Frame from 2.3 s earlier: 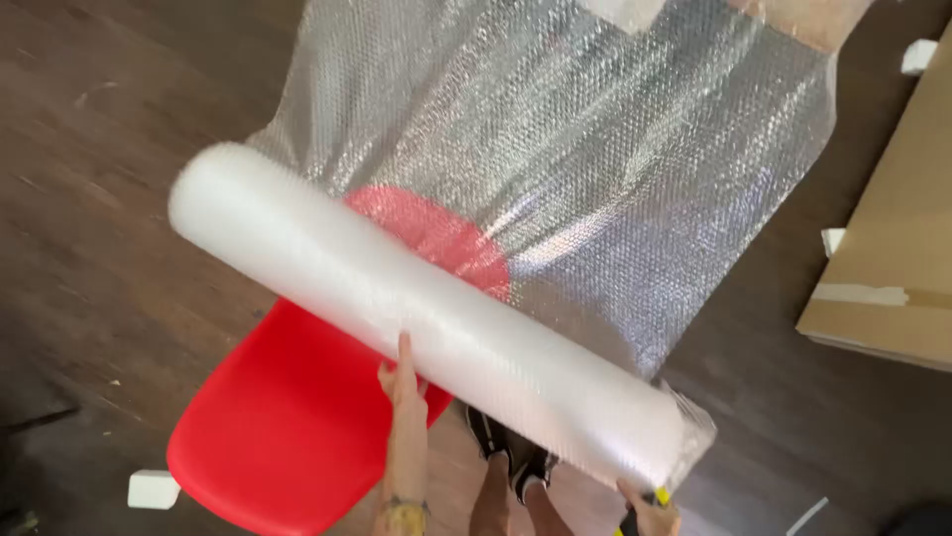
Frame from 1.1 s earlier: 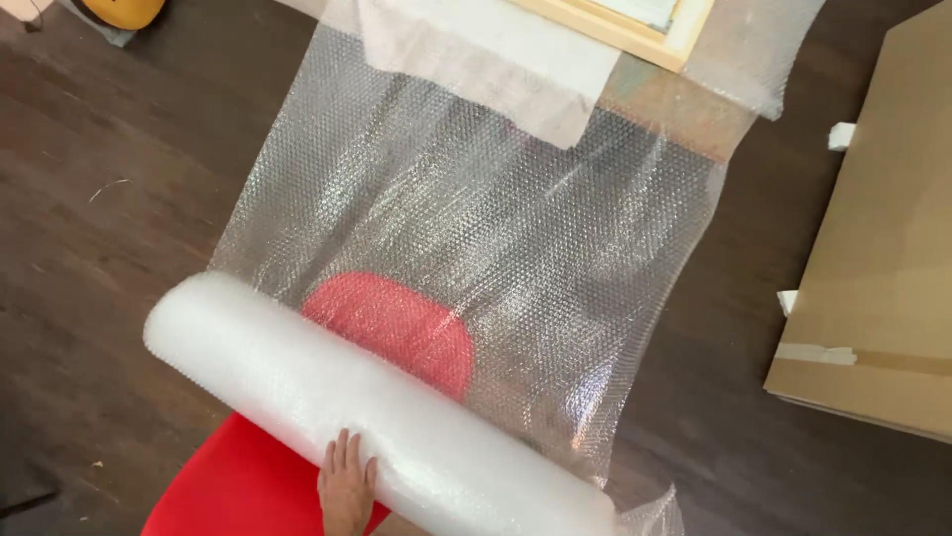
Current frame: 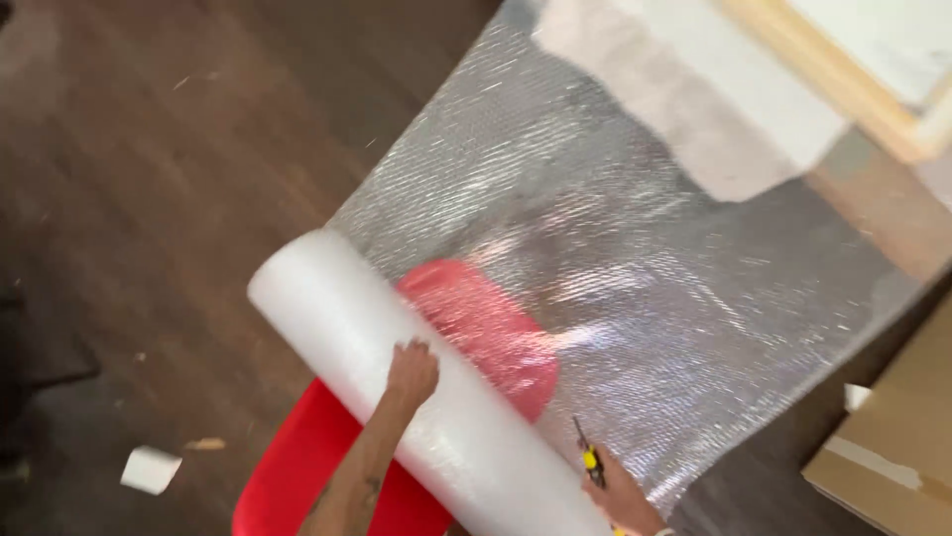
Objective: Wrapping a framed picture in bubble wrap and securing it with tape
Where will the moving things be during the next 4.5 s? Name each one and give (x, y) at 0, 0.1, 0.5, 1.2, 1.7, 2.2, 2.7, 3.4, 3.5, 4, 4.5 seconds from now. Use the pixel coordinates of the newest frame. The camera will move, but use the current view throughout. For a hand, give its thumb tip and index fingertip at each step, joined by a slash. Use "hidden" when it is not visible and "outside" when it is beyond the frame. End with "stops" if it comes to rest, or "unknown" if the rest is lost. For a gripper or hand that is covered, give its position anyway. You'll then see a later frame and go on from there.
bubble wrap sheet: (640, 253) (640, 253) (640, 253) (572, 229) (577, 235) (570, 230) (569, 235) (569, 234) (569, 234) (575, 231) (586, 248)
yellow and black utility knife: (591, 459) (581, 433) (506, 313) (419, 248) (390, 236) (393, 243) (382, 237) (379, 234) (375, 232) (388, 244) (506, 347)
left hand: (433, 365)/(431, 363) (435, 339)/(430, 329) (400, 308)/(390, 294) (355, 238)/(348, 220) (361, 232)/(370, 217) (349, 233)/(365, 207) (345, 229)/(365, 199) (349, 234)/(368, 201) (349, 232)/(368, 202) (342, 235)/(366, 202) (364, 239)/(375, 207)
right hand: (585, 483)/(583, 445) (569, 447)/(568, 424) (479, 329)/(497, 296) (419, 263)/(416, 231) (398, 255)/(388, 224) (403, 262)/(392, 234) (392, 257)/(384, 230) (391, 254)/(381, 227) (389, 251)/(378, 226) (404, 258)/(393, 245) (506, 362)/(504, 337)

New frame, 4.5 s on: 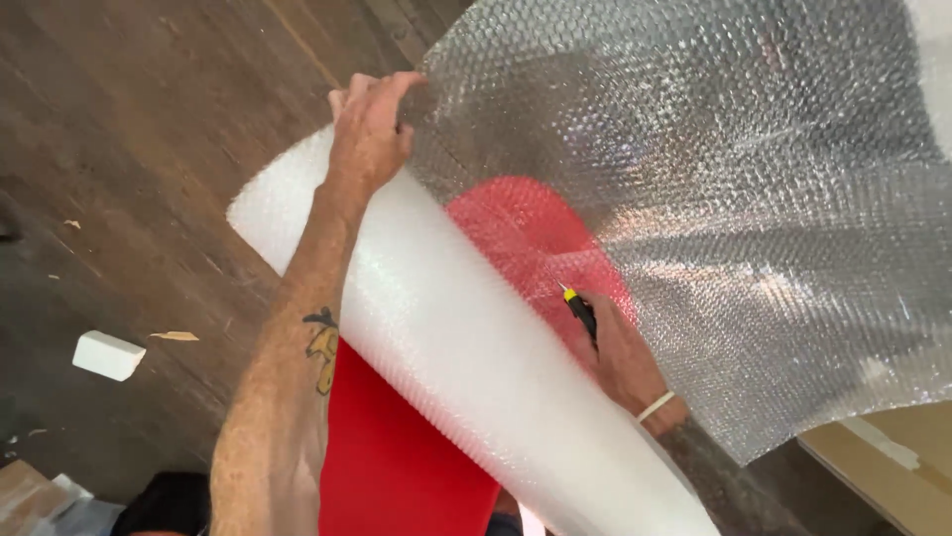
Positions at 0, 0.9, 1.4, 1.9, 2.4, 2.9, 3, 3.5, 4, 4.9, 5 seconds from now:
bubble wrap sheet: (707, 194) (740, 215) (740, 222) (727, 236) (717, 262) (678, 268) (680, 281) (713, 308) (708, 303) (725, 323) (725, 323)
yellow and black utility knife: (580, 311) (577, 325) (554, 309) (523, 270) (660, 442) (644, 473) (643, 474) (618, 416) (599, 384) (687, 502) (678, 490)
left hand: (401, 129)/(425, 82) (506, 266)/(524, 209) (497, 267)/(529, 230) (487, 261)/(521, 227) (462, 262)/(494, 214) (567, 370)/(586, 315) (571, 381)/(592, 326) (560, 362)/(593, 331) (564, 364)/(601, 336) (613, 436)/(654, 384) (630, 437)/(667, 393)
right hand: (578, 330)/(578, 296) (580, 346)/(579, 308) (553, 328)/(556, 289) (526, 292)/(529, 262) (669, 469)/(664, 436) (643, 490)/(643, 456) (642, 493)/(641, 459) (622, 436)/(624, 405) (611, 405)/(607, 385) (685, 519)/(689, 490) (680, 509)/(678, 479)

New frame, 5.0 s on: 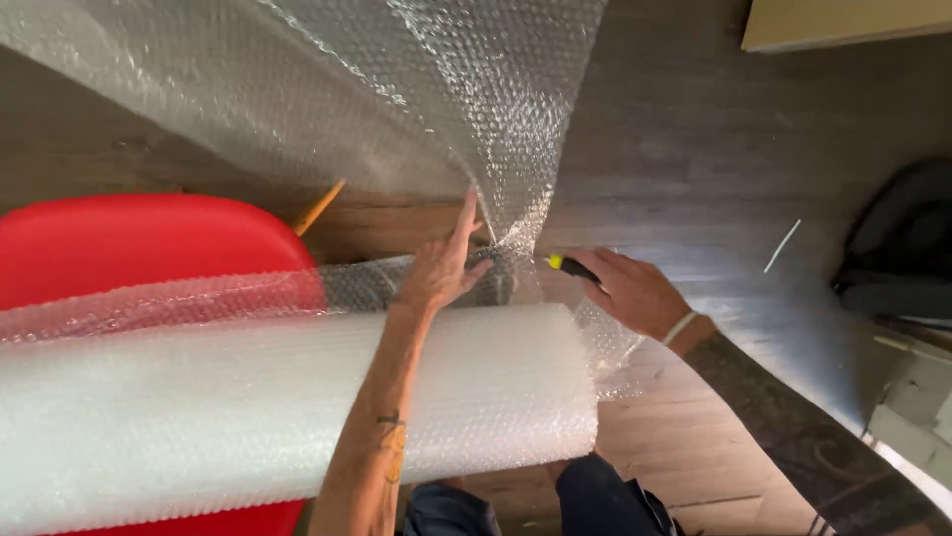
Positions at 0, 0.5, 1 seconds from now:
bubble wrap sheet: (394, 89) (417, 82) (415, 87)
yellow and black utility knife: (571, 266) (546, 273) (530, 263)
left hand: (489, 264)/(474, 192) (470, 274)/(466, 229) (476, 266)/(486, 217)
right hand: (584, 283)/(566, 256) (568, 291)/(551, 265) (548, 279)/(529, 252)

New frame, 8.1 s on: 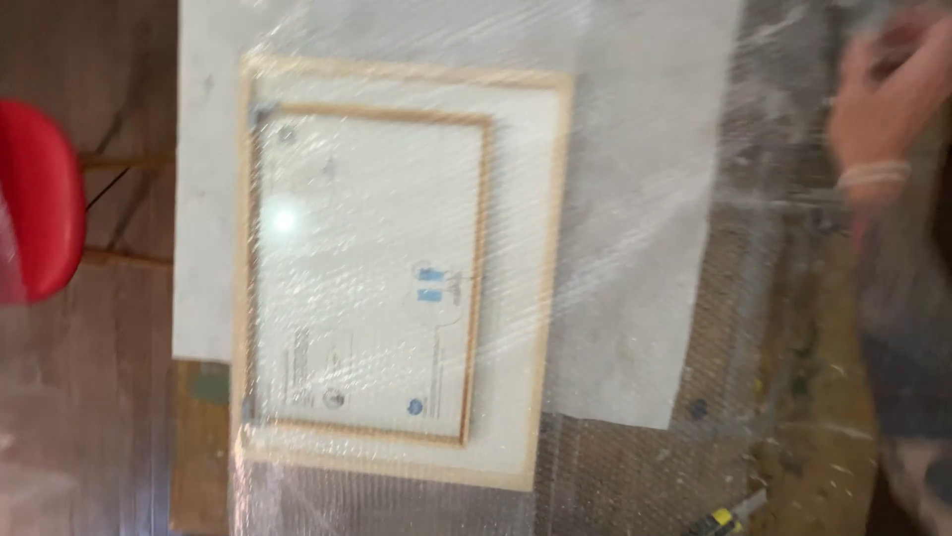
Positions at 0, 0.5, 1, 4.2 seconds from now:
bubble wrap sheet: (550, 238) (461, 264) (454, 260) (356, 242)
wooden framed picture: (399, 275) (388, 262) (392, 254) (363, 257)
right hand: (875, 28)/(887, 36) (526, 456)/(548, 431) (497, 467)/(545, 449) unknown

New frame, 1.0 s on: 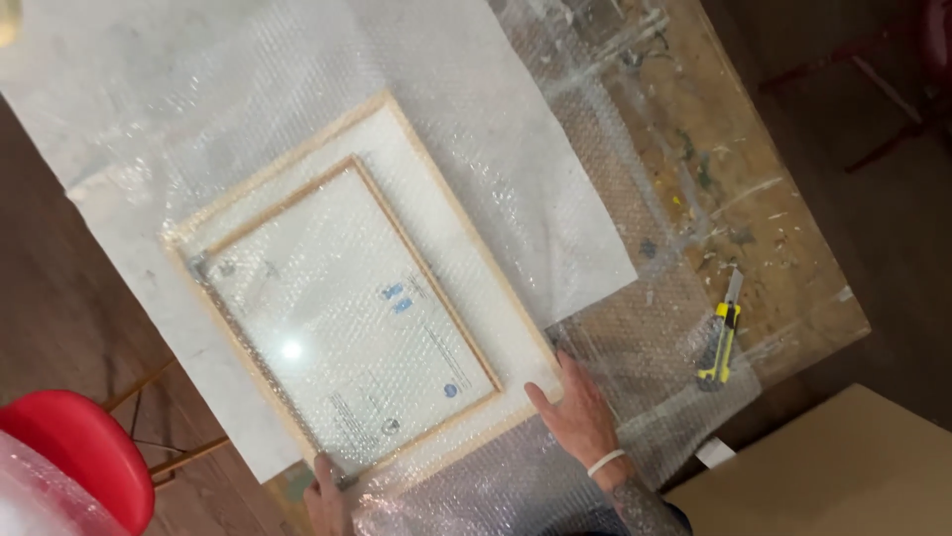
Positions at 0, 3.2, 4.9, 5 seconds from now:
bubble wrap sheet: (402, 268) (328, 308) (117, 339) (105, 339)
wooden framed picture: (361, 298) (347, 318) hidden hidden
left hand: (320, 455)/(329, 474) (317, 453)/(321, 449) outside outside

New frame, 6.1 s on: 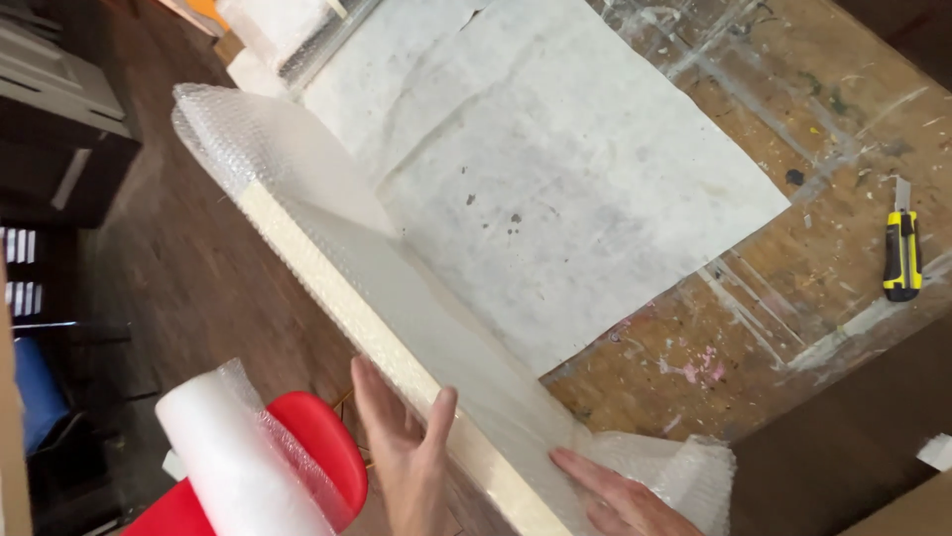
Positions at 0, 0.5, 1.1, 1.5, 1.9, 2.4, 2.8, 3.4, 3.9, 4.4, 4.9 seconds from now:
bubble wrap sheet: (416, 335) (425, 366) (400, 383) (404, 395) (498, 330) (460, 347) (396, 384) (415, 390) (390, 389) (398, 397) (435, 385)
wooden framed picture: (416, 350) (425, 374) (389, 374) (393, 373) (480, 305) (448, 326) (389, 368) (407, 391) (380, 382) (405, 404) (453, 394)
left hand: (447, 392)/(354, 362) (453, 403)/(357, 369) (460, 389)/(356, 359) (434, 473)/(440, 456) (528, 430)/(537, 419) (481, 427)/(476, 403) (464, 413)/(371, 379) (441, 421)/(347, 394) (467, 400)/(364, 376) (243, 327)/(268, 255) (274, 234)/(306, 218)
right hand: (583, 504)/(556, 454) outside outside/(505, 449) (516, 532)/(515, 443) (565, 476)/(580, 452) (546, 503)/(551, 417) (525, 532)/(517, 440) outside/(595, 496) outside/(490, 467) outside/(526, 477) outside/(627, 523)

